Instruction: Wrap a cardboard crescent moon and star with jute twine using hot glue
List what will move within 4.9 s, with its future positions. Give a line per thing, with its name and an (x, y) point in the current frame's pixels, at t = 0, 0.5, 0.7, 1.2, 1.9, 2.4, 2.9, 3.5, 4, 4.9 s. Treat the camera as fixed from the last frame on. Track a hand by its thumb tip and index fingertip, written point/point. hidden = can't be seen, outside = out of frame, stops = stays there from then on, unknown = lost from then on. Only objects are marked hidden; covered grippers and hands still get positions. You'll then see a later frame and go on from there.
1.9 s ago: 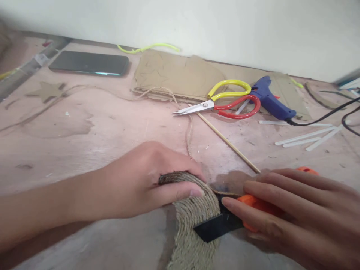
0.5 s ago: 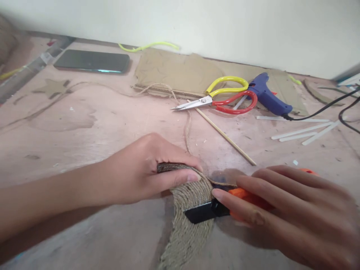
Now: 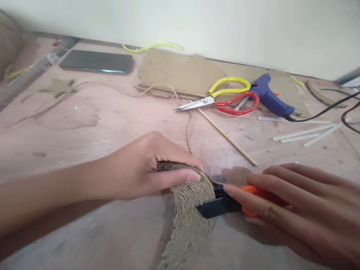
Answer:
twine-covered cardboard crescent moon: (192, 208) (192, 210) (193, 210) (191, 213) (192, 212) (191, 213) (189, 216) (190, 212) (198, 213) (200, 216)
orange utility knife: (256, 195) (249, 196) (255, 194) (250, 196) (253, 195) (252, 194) (247, 192) (254, 164) (262, 152) (262, 152)
left hand: (206, 182)/(211, 186) (206, 181)/(209, 187) (205, 184)/(208, 188) (203, 188)/(212, 189) (206, 189)/(216, 192) (203, 190)/(213, 195) (200, 189)/(210, 192) (201, 184)/(213, 190) (201, 178)/(210, 184) (202, 180)/(203, 181)
right hand: (251, 208)/(228, 191) (245, 205)/(224, 189) (250, 204)/(228, 188) (245, 210)/(225, 191) (250, 206)/(229, 189) (249, 208)/(230, 190) (247, 206)/(225, 188) (249, 167)/(235, 152) (240, 197)/(236, 193) (213, 178)/(221, 196)

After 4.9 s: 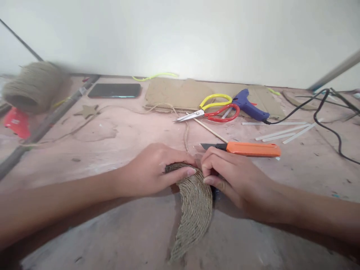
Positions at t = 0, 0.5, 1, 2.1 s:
left hand: (196, 172)/(199, 175) (194, 172)/(199, 176) (195, 172)/(194, 180) (193, 171)/(190, 182)
right hand: (204, 170)/(211, 183) (261, 113)/(272, 137) (203, 182)/(205, 192) (199, 184)/(198, 191)

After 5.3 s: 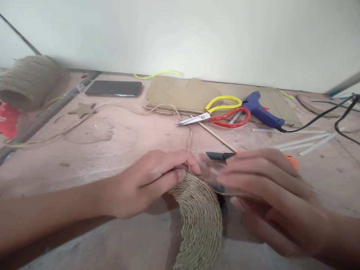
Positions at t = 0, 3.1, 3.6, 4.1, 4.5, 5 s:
twine-covered cardboard crescent moon: (200, 212) (198, 203) (197, 198) (202, 201) (211, 239) (212, 245)
orange utility knife: (256, 157) hidden hidden (236, 143) stops
left hand: (185, 168)/(198, 180) (192, 227)/(171, 204) (199, 233)/(189, 214) (204, 240)/(192, 213) outside/(206, 254) (212, 268)/(214, 265)

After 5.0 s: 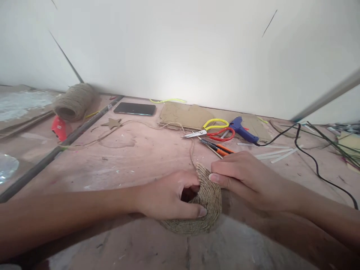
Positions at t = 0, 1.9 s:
twine-covered cardboard crescent moon: (209, 207) (202, 162)
red and yellow handled scissors: (208, 132) (239, 152)
left hand: (209, 219)/(211, 218) (203, 157)/(199, 173)
right hand: (208, 175)/(233, 186) (220, 171)/(233, 174)

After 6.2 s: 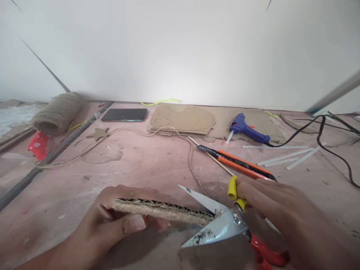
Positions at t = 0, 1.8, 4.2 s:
twine-covered cardboard crescent moon: (166, 212) (162, 215) (161, 251)
red and yellow handled scissors: (239, 222) (242, 238) (249, 263)
left hand: (156, 223)/(168, 230) (158, 230)/(162, 240) (160, 256)/(179, 250)
right hand: (245, 253)/(241, 214) (227, 264)/(256, 252) outside/(262, 265)

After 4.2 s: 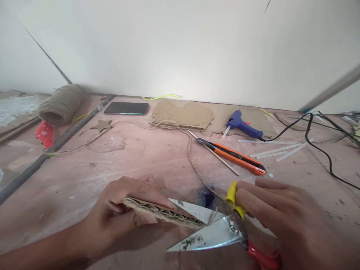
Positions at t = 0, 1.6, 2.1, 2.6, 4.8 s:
twine-covered cardboard crescent moon: (164, 214) (191, 181) (182, 184) (184, 194) (185, 205)
red and yellow handled scissors: (235, 228) (241, 194) (243, 203) (240, 209) (241, 215)
left hand: (163, 217)/(178, 214) (183, 187)/(182, 202) (182, 196)/(201, 189) (186, 207)/(200, 203) (187, 215)/(188, 217)
right hand: (234, 234)/(245, 229) (230, 223)/(246, 211) (244, 217)/(253, 208) (234, 223)/(242, 210) (241, 228)/(256, 220)

